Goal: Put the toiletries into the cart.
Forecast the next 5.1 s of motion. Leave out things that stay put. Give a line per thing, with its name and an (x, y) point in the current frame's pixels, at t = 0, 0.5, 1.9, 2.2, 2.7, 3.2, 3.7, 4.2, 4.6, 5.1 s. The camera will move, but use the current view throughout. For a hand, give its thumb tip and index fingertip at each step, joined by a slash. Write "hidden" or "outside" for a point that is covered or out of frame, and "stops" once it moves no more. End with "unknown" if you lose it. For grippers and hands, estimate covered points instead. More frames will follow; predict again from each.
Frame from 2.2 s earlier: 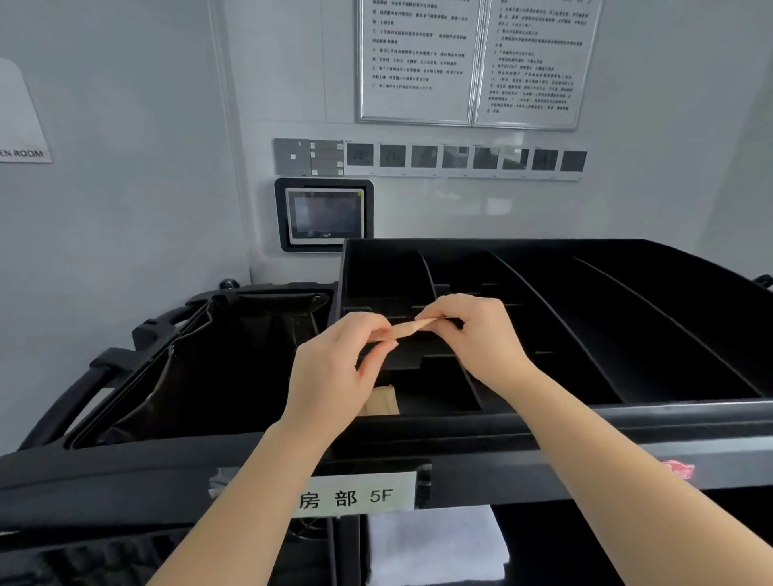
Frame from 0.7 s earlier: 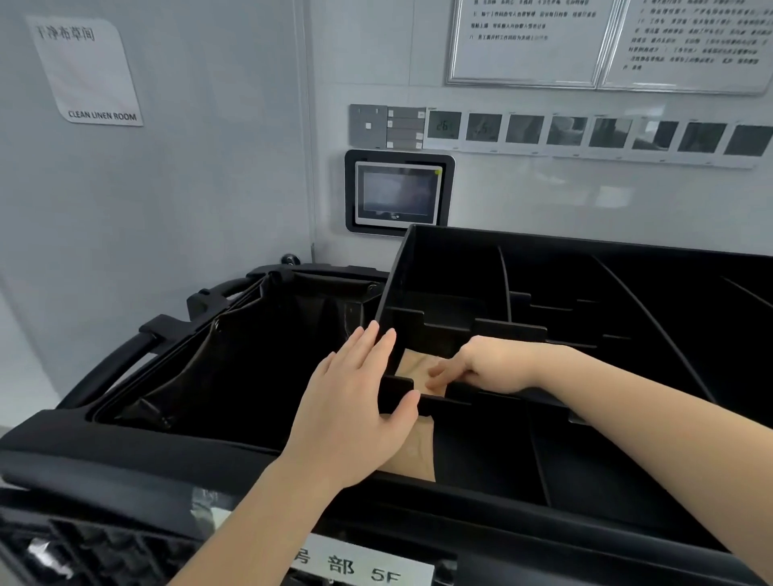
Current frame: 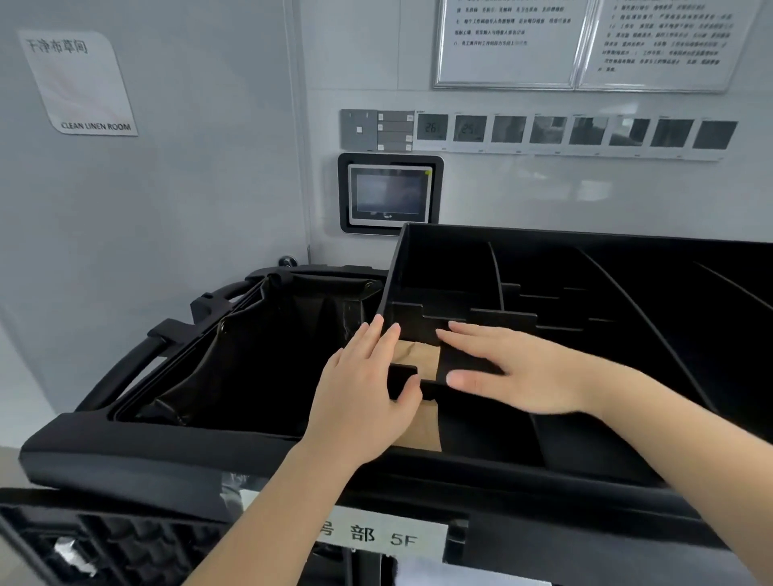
left hand: (416, 370)/(397, 316) (429, 420)/(408, 373) unknown
right hand: (448, 375)/(434, 326) (482, 456)/(483, 389) unknown

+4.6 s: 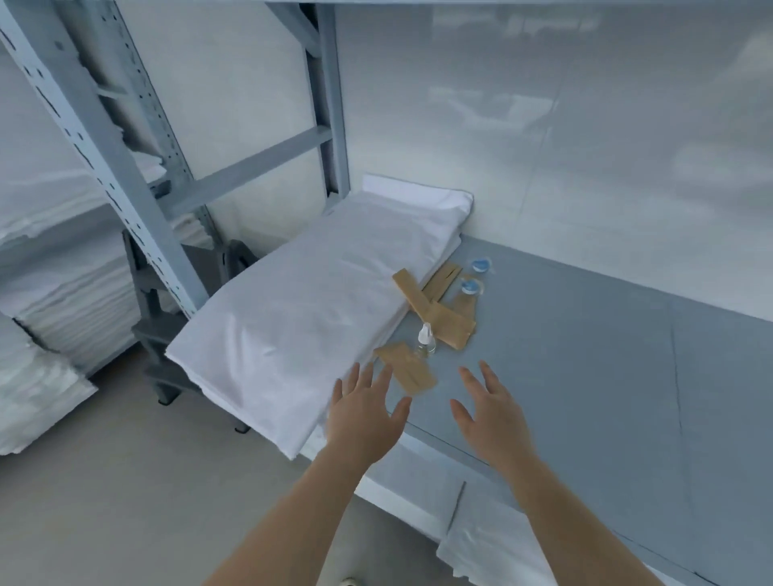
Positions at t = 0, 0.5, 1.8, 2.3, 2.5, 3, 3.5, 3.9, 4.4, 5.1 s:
square brown paper packet: (406, 367) (416, 371) (422, 435) (410, 371) (408, 363) (387, 352) (362, 349) (386, 332) (615, 406) hidden
brown paper packet with logo: (451, 325) (451, 325) (462, 397) (422, 359) (414, 353) (391, 339) (365, 331) (389, 318) (644, 397) hidden
small clear bottle with white cap: (426, 340) (426, 340) (426, 340) (426, 340) (426, 340) (426, 340) (424, 342) (434, 328) (691, 456) hidden
left hand: (405, 391)/(386, 355) (414, 363)/(402, 324) (403, 436)/(419, 415) (400, 362)/(388, 358) (402, 355)/(399, 320) (375, 344)/(375, 343) (350, 339)/(351, 339) (379, 325)/(378, 324) (628, 398)/(623, 393) unknown
right hand: (452, 396)/(462, 361) (446, 355)/(459, 326) (480, 404)/(473, 392) (444, 363)/(434, 355) (439, 353)/(425, 345) (430, 353)/(434, 318) (414, 349)/(421, 328) (416, 337)/(435, 321) (653, 445)/(705, 449) unknown

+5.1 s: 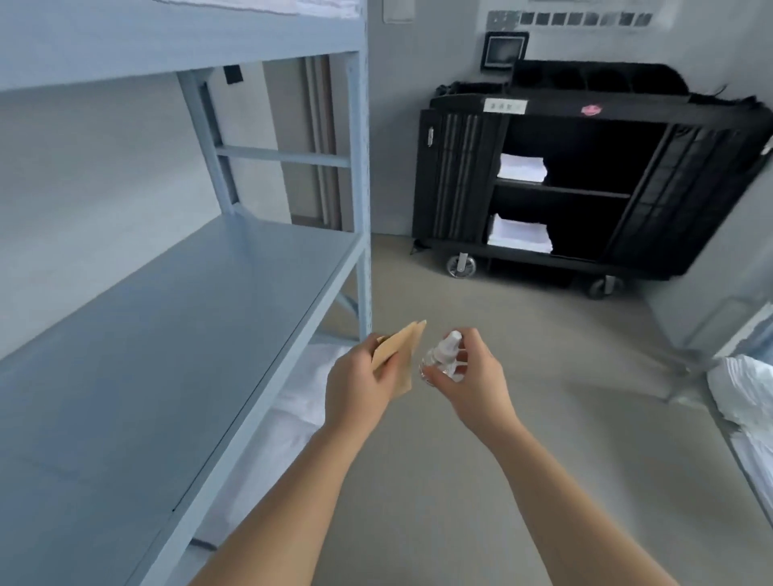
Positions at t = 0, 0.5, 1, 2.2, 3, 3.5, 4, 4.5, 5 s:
square brown paper packet: (397, 356) (527, 252) (531, 210) (557, 108) (542, 67) (540, 73) (538, 75) (538, 76) (543, 68)
brown paper packet with logo: (411, 342) (539, 246) (540, 205) (562, 104) (549, 62) (547, 68) (545, 70) (545, 71) (553, 65)
small clear bottle with white cap: (442, 355) (576, 253) (570, 207) (580, 107) (561, 77) (553, 92) stops
left hand: (405, 348)/(396, 357) (529, 249)/(529, 249) (533, 206)/(533, 203) (557, 106)/(560, 102) (544, 64)/(542, 60) (542, 70)/(540, 66) (541, 71)/(537, 67) (541, 71)/(538, 67) (546, 64)/(546, 60)
right hand: (424, 366)/(443, 346) (560, 261)/(579, 251) (560, 214)/(570, 202) (573, 113)/(578, 105) (557, 81)/(561, 70) (552, 97)/(554, 87) (557, 86)/(555, 83) (557, 83)/(556, 76) (549, 66)/(552, 63)

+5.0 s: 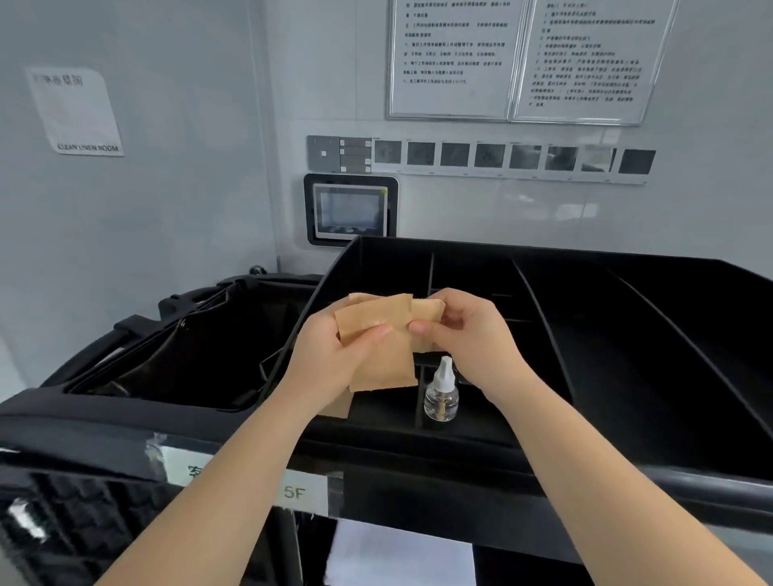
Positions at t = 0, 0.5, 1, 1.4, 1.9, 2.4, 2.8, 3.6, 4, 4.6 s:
square brown paper packet: (379, 342) (279, 318) (287, 341) (294, 344) (294, 336) (340, 298) (404, 297) (397, 351) stops
brown paper packet with logo: (423, 323) (379, 332) (375, 379) (382, 392) (384, 413) stops
left hand: (390, 324)/(389, 305) (285, 301)/(279, 286) (319, 333)/(314, 319) (321, 333)/(322, 325) (326, 326)/(324, 308) (340, 283)/(345, 280) (378, 292)/(387, 287) (372, 328)/(369, 309) stops
right hand: (408, 325)/(415, 318) (397, 327)/(393, 310) (394, 368)/(381, 355) (379, 393)/(398, 402) (347, 369)/(369, 321) (384, 310)/(379, 302) (427, 299)/(421, 294) (418, 337)/(399, 338) (423, 361)/(398, 362) (423, 352)/(389, 354)

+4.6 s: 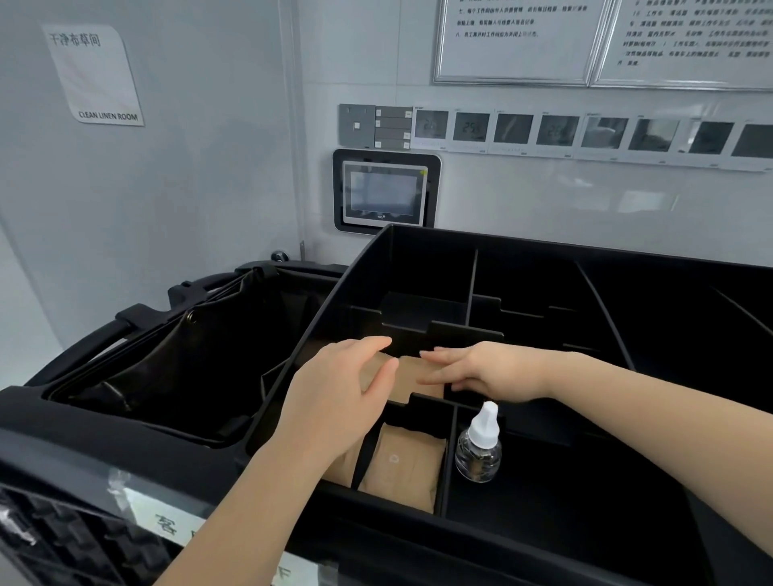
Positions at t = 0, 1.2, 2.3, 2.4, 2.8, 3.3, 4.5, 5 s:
left hand: (391, 357)/(392, 330) (407, 369)/(410, 337) unknown
right hand: (458, 380)/(415, 379) (512, 389)/(489, 347) unknown

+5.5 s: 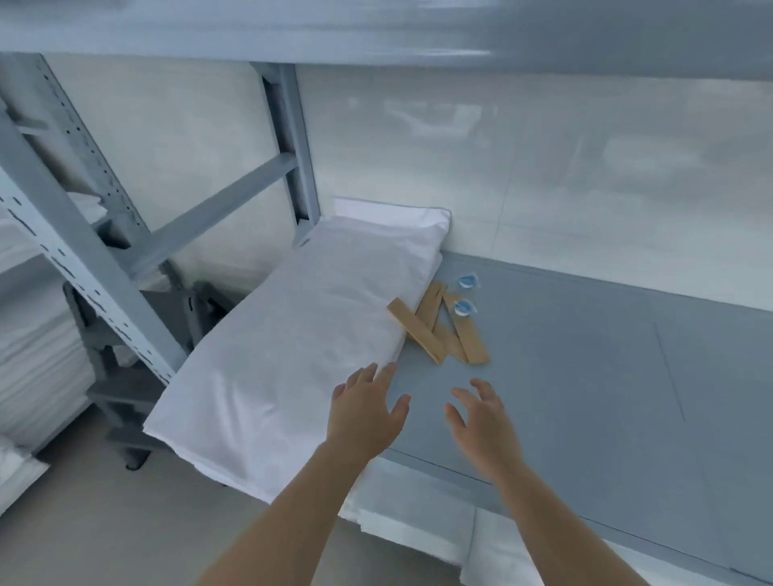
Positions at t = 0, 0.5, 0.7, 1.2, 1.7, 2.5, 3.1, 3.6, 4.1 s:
bunch of long brown paper sleeves: (419, 325) (419, 325) (420, 312) (434, 334) (449, 398) (441, 379) (421, 389) (424, 392) (428, 368)
pair of long brown paper sleeves: (464, 336) (464, 336) (461, 323) (470, 348) (483, 406) (487, 406) (467, 411) (467, 413) (473, 396)
blue capsule in clear wrapper: (464, 308) (464, 308) (464, 308) (473, 326) (536, 404) stops
left hand: (404, 391)/(388, 356) (451, 350)/(446, 325) (450, 326)/(446, 305) (458, 357)/(455, 338) (468, 431)/(470, 410) (457, 424)/(446, 381) (425, 422)/(425, 395) (409, 424)/(408, 387) (410, 404)/(408, 374)
right hand: (448, 402)/(452, 385) (461, 356)/(472, 331) (449, 342)/(456, 321) (459, 365)/(465, 345) (470, 432)/(482, 402) (461, 404)/(464, 376) (460, 428)/(473, 416) (459, 433)/(478, 417) (485, 413)/(484, 417)

